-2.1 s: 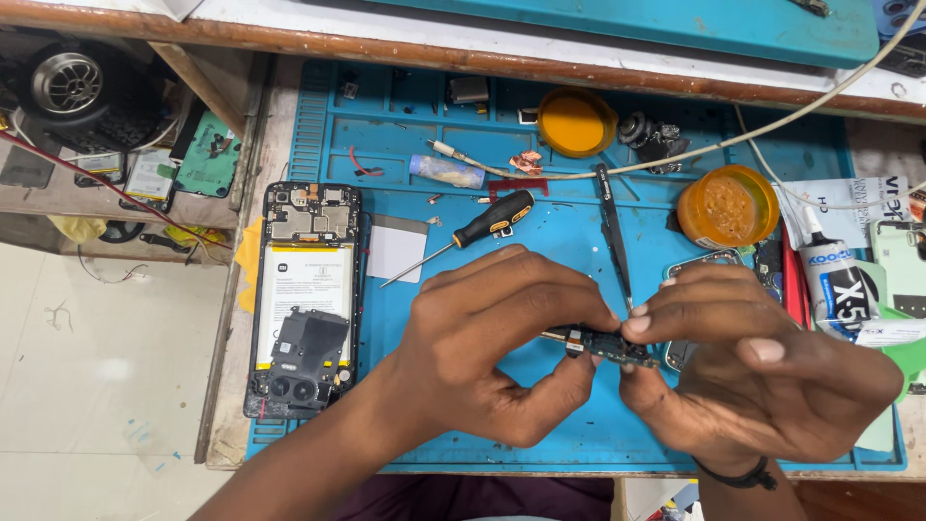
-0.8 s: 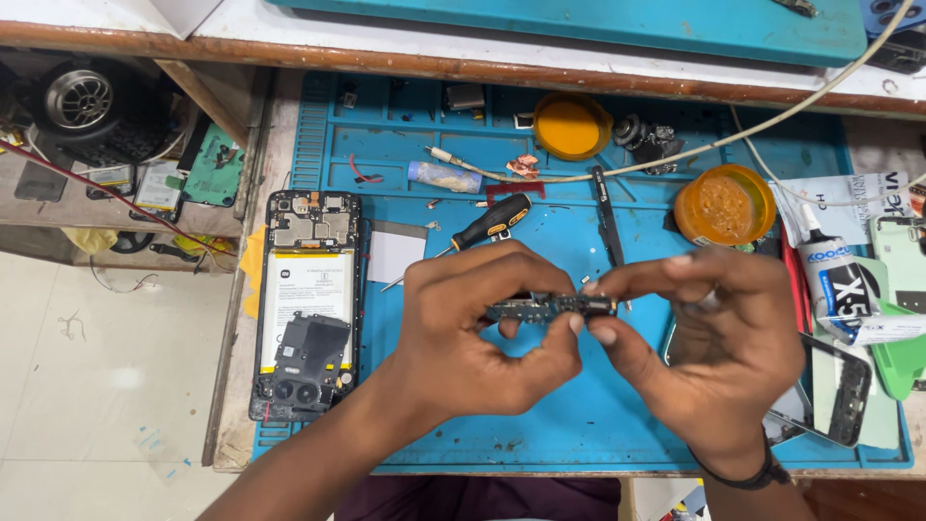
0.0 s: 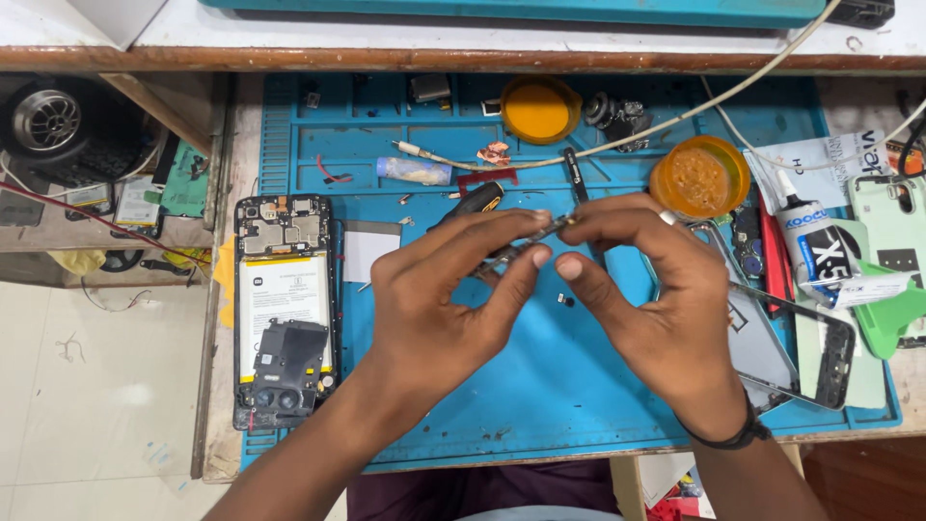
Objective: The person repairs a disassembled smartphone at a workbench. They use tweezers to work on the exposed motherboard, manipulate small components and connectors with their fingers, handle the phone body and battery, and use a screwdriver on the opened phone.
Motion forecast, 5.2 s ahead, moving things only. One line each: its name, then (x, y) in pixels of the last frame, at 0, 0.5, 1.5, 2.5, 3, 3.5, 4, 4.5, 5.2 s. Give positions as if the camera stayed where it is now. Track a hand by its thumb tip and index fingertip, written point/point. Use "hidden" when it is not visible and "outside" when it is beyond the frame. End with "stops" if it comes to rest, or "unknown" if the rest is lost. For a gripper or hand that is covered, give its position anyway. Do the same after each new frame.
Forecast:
green phone motherboard: (530, 239) (573, 219) (512, 204) (543, 218) (566, 242) (578, 256) (575, 272) (579, 240) (577, 232)
tiny camera module: hidden hidden (568, 271) (564, 279) (565, 248) (569, 259) (564, 257) (569, 238) (575, 229)
left hand: (543, 256)/(540, 210) (551, 263)/(556, 215) (507, 226)/(493, 197) (537, 248)/(514, 217) (557, 275)/(537, 246) (557, 292)/(541, 259) (539, 273)/(538, 263) (548, 273)/(539, 258) (548, 271)/(543, 232)
right hand: (557, 264)/(578, 227) (581, 263)/(583, 214) (610, 229)/(598, 214) (576, 277)/(583, 268) (556, 263)/(578, 243) (560, 280)/(641, 223) (583, 277)/(621, 231) (573, 263)/(586, 250) (563, 272)/(589, 263)

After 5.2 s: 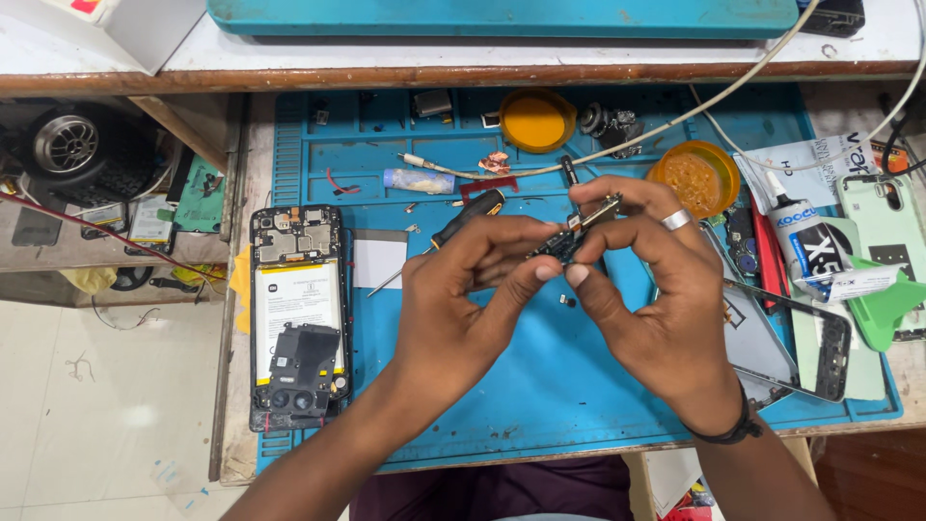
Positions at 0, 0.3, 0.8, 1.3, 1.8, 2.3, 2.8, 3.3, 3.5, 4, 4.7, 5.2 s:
green phone motherboard: (574, 230) (579, 238) (575, 247) (559, 262) (591, 277) (609, 292) (587, 284) (597, 293) (585, 277) (531, 206) (549, 216) (584, 256)
tiny camera module: (573, 229) (572, 233) (571, 241) (555, 254) (581, 292) (594, 309) (591, 278) (591, 272) (592, 270) (521, 190) (545, 203) hidden
tiny camera module: (567, 301) (567, 301) (567, 301) hidden hidden hidden hidden hidden hidden (568, 306) (577, 366) (577, 275)
left hand: (548, 267)/(543, 232) (560, 282)/(554, 237) (551, 278)/(536, 231) (539, 281)/(526, 243) (558, 296)/(553, 274) (563, 302)/(570, 296) (556, 301)/(551, 261) (570, 307)/(577, 271) (556, 293)/(558, 250) (505, 237)/(492, 184) (536, 261)/(516, 202) (567, 295)/(557, 254)
right hand: (563, 269)/(587, 260) (569, 262)/(592, 258) (566, 269)/(617, 254) (567, 287)/(607, 272) (585, 290)/(649, 295) (598, 302)/(663, 308) (586, 304)/(690, 273) (583, 301)/(684, 258) (580, 283)/(676, 222) (588, 302)/(554, 287) (591, 365)/(604, 347) (582, 287)/(605, 268)

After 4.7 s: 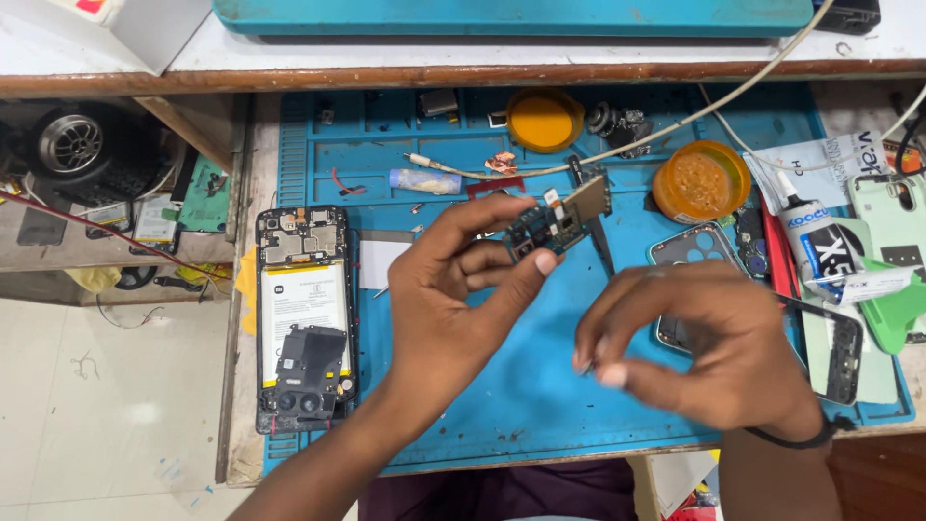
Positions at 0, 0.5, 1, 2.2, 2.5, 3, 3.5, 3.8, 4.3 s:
green phone motherboard: (558, 217) (595, 257) (603, 268) (583, 279) (578, 284) (564, 275) (555, 266) (544, 258) (548, 254)
tiny camera module: (554, 204) hidden hidden (582, 267) (572, 265) (557, 261) (546, 248) (535, 238) (539, 237)
tiny camera module: (586, 369) (587, 276) (589, 283) hidden hidden (552, 277) (546, 266) (542, 259) (536, 249)
left hand: (545, 263)/(525, 203) (577, 298)/(568, 256) (582, 302)/(572, 275) (551, 284)/(551, 263) (555, 292)/(553, 272) (535, 280)/(534, 259) (539, 265)/(533, 256) (531, 254)/(527, 250) (537, 260)/(531, 250)
right hand: (602, 369)/(615, 350) (592, 289)/(616, 270) (592, 297)/(631, 272) (578, 284)/(589, 271) (574, 289)/(584, 273) (573, 289)/(568, 260) (556, 281)/(556, 261) (549, 279)/(548, 257) (555, 272)/(558, 246)

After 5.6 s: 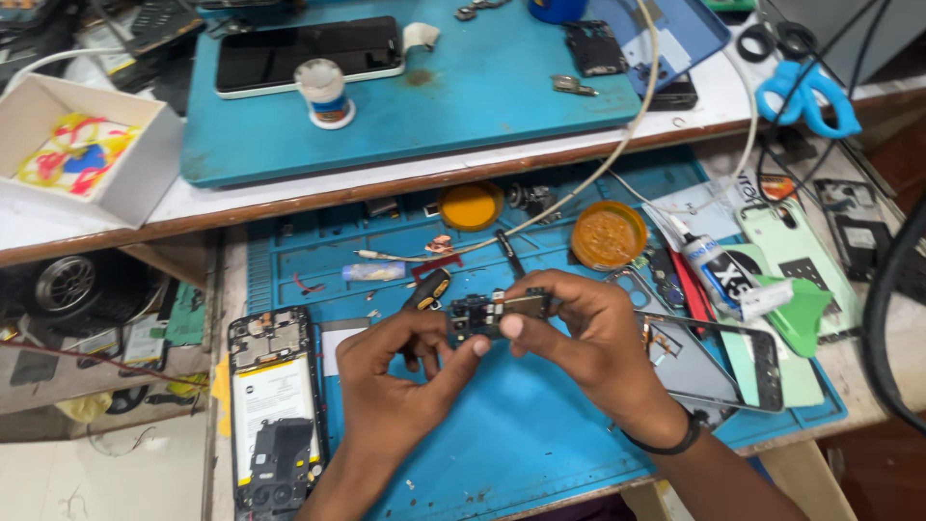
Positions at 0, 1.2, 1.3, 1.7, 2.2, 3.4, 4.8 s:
green phone motherboard: (501, 314) (673, 321) stops
opened smartphone with white battery: (275, 414) (275, 414) (275, 414) (275, 414) (279, 396) (405, 452) (507, 465)
black motherboard cover with camera lenses: (281, 463) (281, 463) (281, 463) (281, 463) (281, 448) (515, 279) (447, 318)
left hand: (480, 344)/(451, 329) (536, 402)/(516, 387) (546, 406)/(528, 387) (546, 478)/(520, 473) (351, 442)/(203, 420) outside/(321, 506) outside/(451, 500)
right hand: (509, 326)/(507, 307) (707, 330)/(709, 310) (666, 377)/(667, 362) (467, 377)/(471, 363) (348, 431)/(278, 456) (537, 312)/(536, 264) (478, 331)/(454, 316)

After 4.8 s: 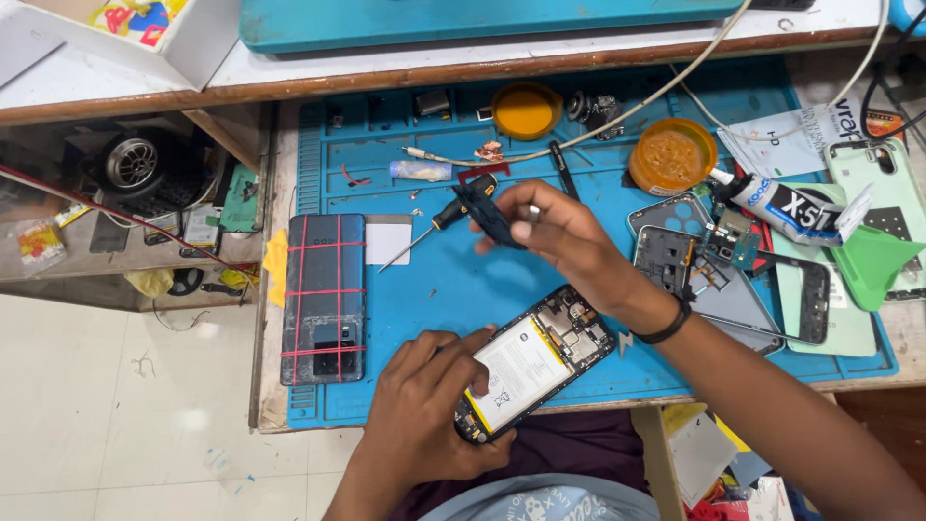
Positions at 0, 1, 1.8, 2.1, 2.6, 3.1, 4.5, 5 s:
opened smartphone with white battery: (528, 365) (502, 317) (525, 324) (514, 286) (492, 261) (510, 251) (522, 258) (526, 258)
black motherboard cover with camera lenses: (488, 214) (549, 187) (609, 177) (621, 173) (542, 213) (537, 199) (541, 210) (543, 210)
left hand: (498, 428)/(472, 386) (450, 367)/(484, 279) (535, 366)/(518, 282) (542, 320)/(504, 251) (548, 255)/(498, 200) (554, 235)/(511, 198) (516, 211)/(517, 214) (518, 207)/(525, 204)
right hand: (517, 233)/(493, 218) (592, 200)/(561, 191) (616, 212)/(606, 156) (641, 222)/(629, 147) (562, 230)/(582, 189) (555, 220)/(579, 176) (574, 214)/(578, 184) (580, 210)/(570, 216)

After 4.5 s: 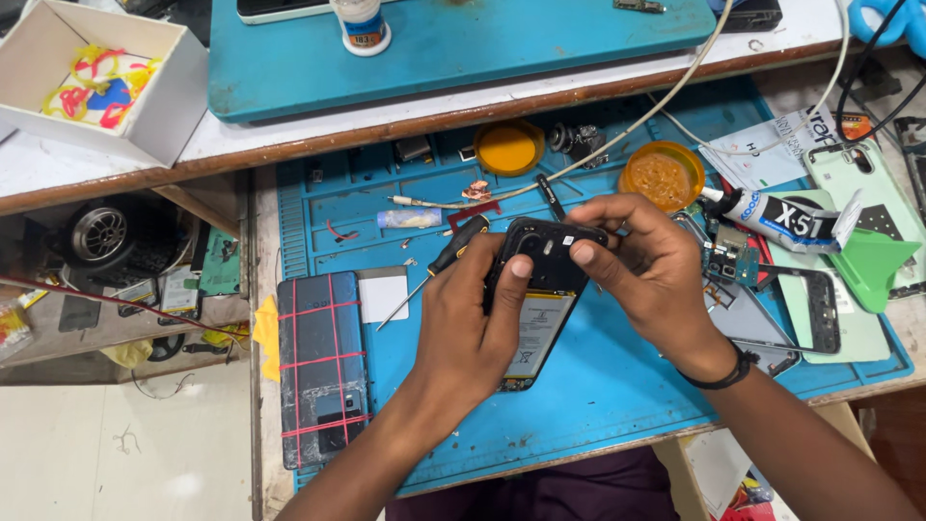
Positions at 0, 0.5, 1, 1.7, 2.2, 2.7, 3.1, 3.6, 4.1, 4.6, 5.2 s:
opened smartphone with white battery: (535, 304) (539, 304) (532, 301) (523, 318) (515, 340) (518, 330) (518, 328) (593, 305) (553, 374) (540, 374) (554, 366)
black motherboard cover with camera lenses: (553, 256) (555, 256) (544, 250) (534, 268) (521, 265) (526, 270) (524, 264) (566, 260) (501, 382) (489, 383) (493, 382)
black and orange screwdriver: (457, 245) (457, 245) (457, 245) (457, 245) (457, 245) (457, 245) (457, 245) (457, 245) (457, 245) (464, 244) (583, 267)
left hand: (527, 260)/(524, 259) (529, 256)/(531, 248) (507, 247)/(521, 241) (547, 270)/(536, 258) (522, 260)/(529, 267) (537, 273)/(534, 263) (530, 264)/(530, 266) (396, 194)/(436, 192) (426, 261)/(418, 246) (429, 275)/(419, 272) (523, 279)/(522, 270)
right hand: (581, 251)/(580, 219) (587, 247)/(574, 251) (567, 281)/(554, 259) (566, 308)/(545, 271) (610, 265)/(555, 268) (569, 295)/(549, 279) (605, 263)/(555, 269) (598, 234)/(556, 244) (515, 354)/(495, 331) (495, 361)/(495, 340) (621, 211)/(608, 203)

